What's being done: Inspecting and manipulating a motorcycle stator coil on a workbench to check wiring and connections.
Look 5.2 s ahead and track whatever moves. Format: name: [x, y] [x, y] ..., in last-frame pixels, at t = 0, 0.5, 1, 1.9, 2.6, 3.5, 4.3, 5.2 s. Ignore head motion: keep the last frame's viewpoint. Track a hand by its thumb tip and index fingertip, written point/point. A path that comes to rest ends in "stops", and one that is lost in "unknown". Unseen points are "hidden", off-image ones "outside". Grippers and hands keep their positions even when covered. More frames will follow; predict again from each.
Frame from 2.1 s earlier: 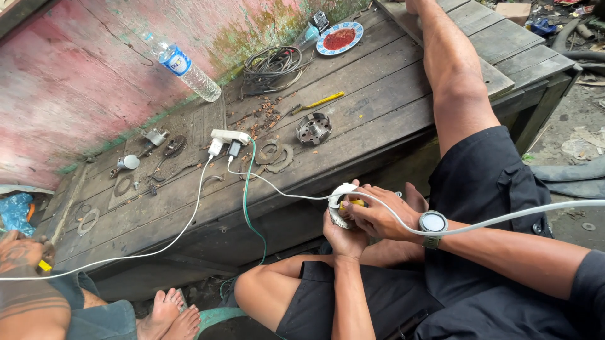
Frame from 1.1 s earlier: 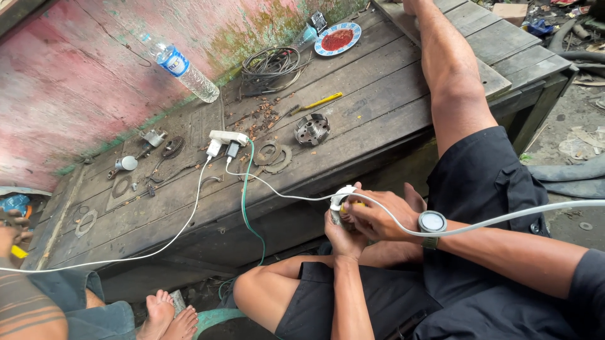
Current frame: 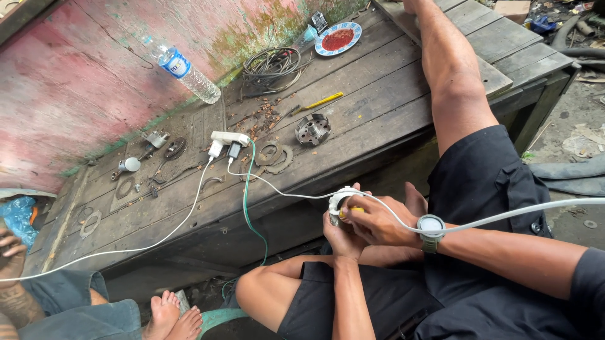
left hand: [329, 204]/[351, 188] [328, 200]/[346, 201] [329, 201]/[349, 193] [329, 204]/[349, 189] [329, 199]/[346, 201] [327, 199]/[344, 204] [325, 198]/[344, 199] [328, 207]/[349, 189]

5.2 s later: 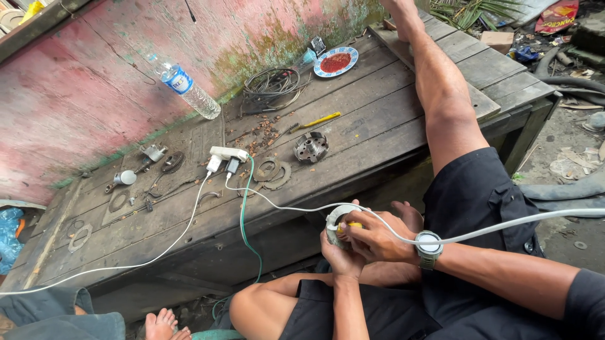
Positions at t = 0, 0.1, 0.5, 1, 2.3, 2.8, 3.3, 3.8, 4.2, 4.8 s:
right hand: [350, 235]/[351, 235] [351, 229]/[356, 230] [350, 227]/[359, 227] [350, 230]/[353, 229] [351, 231]/[347, 223] [352, 237]/[350, 230] [350, 233]/[346, 222] [350, 232]/[347, 224] stops

